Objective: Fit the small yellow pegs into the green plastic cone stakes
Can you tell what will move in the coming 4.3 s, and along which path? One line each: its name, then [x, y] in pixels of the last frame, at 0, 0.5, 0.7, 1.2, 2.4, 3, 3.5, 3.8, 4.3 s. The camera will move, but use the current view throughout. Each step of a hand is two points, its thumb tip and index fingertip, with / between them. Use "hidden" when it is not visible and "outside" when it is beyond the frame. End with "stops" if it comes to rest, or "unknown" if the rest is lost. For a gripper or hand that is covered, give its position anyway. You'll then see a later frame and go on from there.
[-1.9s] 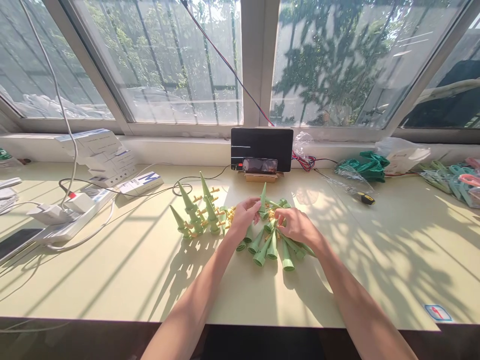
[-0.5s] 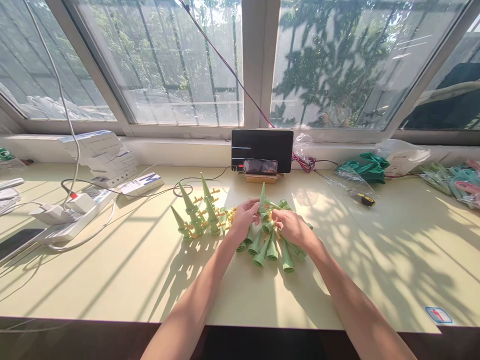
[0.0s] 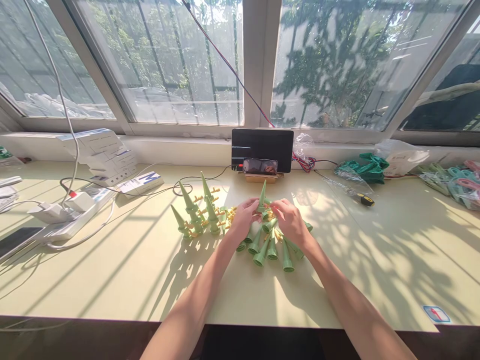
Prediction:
left hand: [263, 201]/[266, 201] [267, 202]/[269, 202] [268, 202]/[268, 203] [270, 204]/[268, 203] [266, 202]/[264, 202] [266, 202]/[264, 202] [268, 203]/[266, 201] [269, 203]/[267, 202] [271, 208]/[269, 200]
right hand: [274, 208]/[268, 209] [274, 205]/[272, 206] [272, 206]/[268, 205] [271, 207]/[271, 205] [271, 207]/[270, 207] [270, 209]/[270, 214] [270, 210]/[273, 217] stops

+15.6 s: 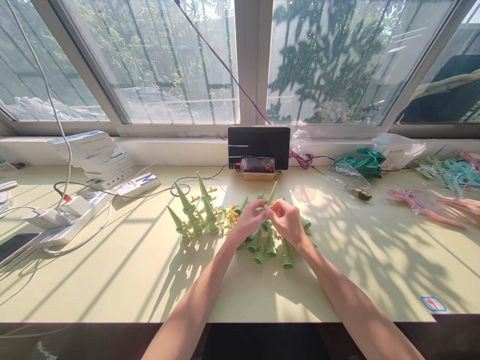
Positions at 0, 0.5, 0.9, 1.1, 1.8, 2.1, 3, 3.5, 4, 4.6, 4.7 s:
green plastic cone stake: [271, 197] [262, 196] [264, 210] [264, 212] hidden hidden hidden hidden hidden hidden hidden
left hand: [272, 210]/[272, 202] [267, 204]/[265, 198] [267, 215]/[268, 208] [266, 218]/[268, 209] [262, 205]/[259, 218] [259, 201]/[260, 208] [254, 205]/[257, 204] [257, 206]/[260, 205] stops
right hand: [267, 207]/[276, 216] [276, 197]/[282, 212] [280, 196]/[284, 211] [280, 195]/[284, 211] [280, 196]/[283, 212] [277, 199]/[282, 211] [282, 200]/[278, 200] unknown

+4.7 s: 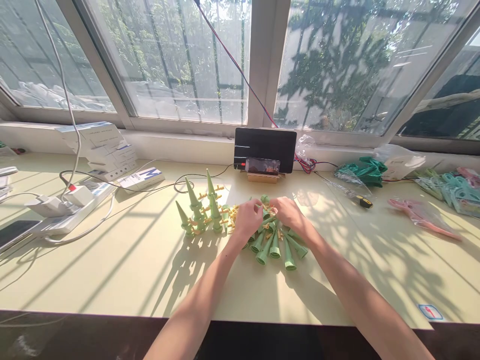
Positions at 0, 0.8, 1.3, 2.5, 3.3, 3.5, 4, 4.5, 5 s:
green plastic cone stake: hidden hidden hidden [261, 209] [259, 201] [256, 200] [260, 199] [262, 197] [265, 198]
left hand: [261, 207]/[264, 207] [274, 212]/[275, 214] [270, 205]/[272, 212] [267, 217]/[259, 228] [260, 199]/[257, 207] [259, 199]/[258, 206] [263, 200]/[262, 207] [265, 199]/[265, 207] [271, 203]/[269, 207]
right hand: [275, 209]/[272, 212] [277, 204]/[274, 207] [275, 206]/[273, 205] [279, 204]/[278, 202] [278, 205]/[275, 206] [275, 207]/[273, 208] stops

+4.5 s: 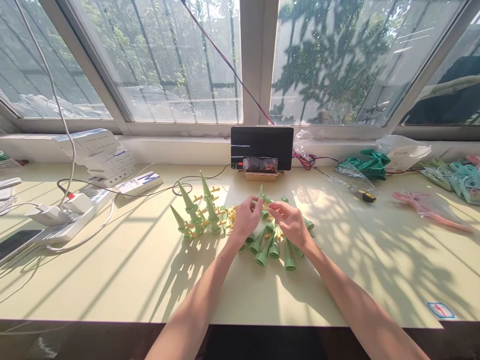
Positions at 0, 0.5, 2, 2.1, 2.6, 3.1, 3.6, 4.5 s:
left hand: [263, 199]/[263, 206] [269, 203]/[268, 207] [274, 208]/[272, 207] [272, 207]/[271, 206] [269, 204]/[268, 204] [272, 206]/[271, 205] [269, 204]/[268, 204] [272, 206]/[273, 204]
right hand: [271, 209]/[267, 209] [272, 208]/[270, 207] [276, 202]/[279, 221] [276, 202]/[278, 220] [273, 207]/[271, 208] [275, 204]/[278, 218] [273, 205]/[273, 209] [275, 205]/[279, 218]

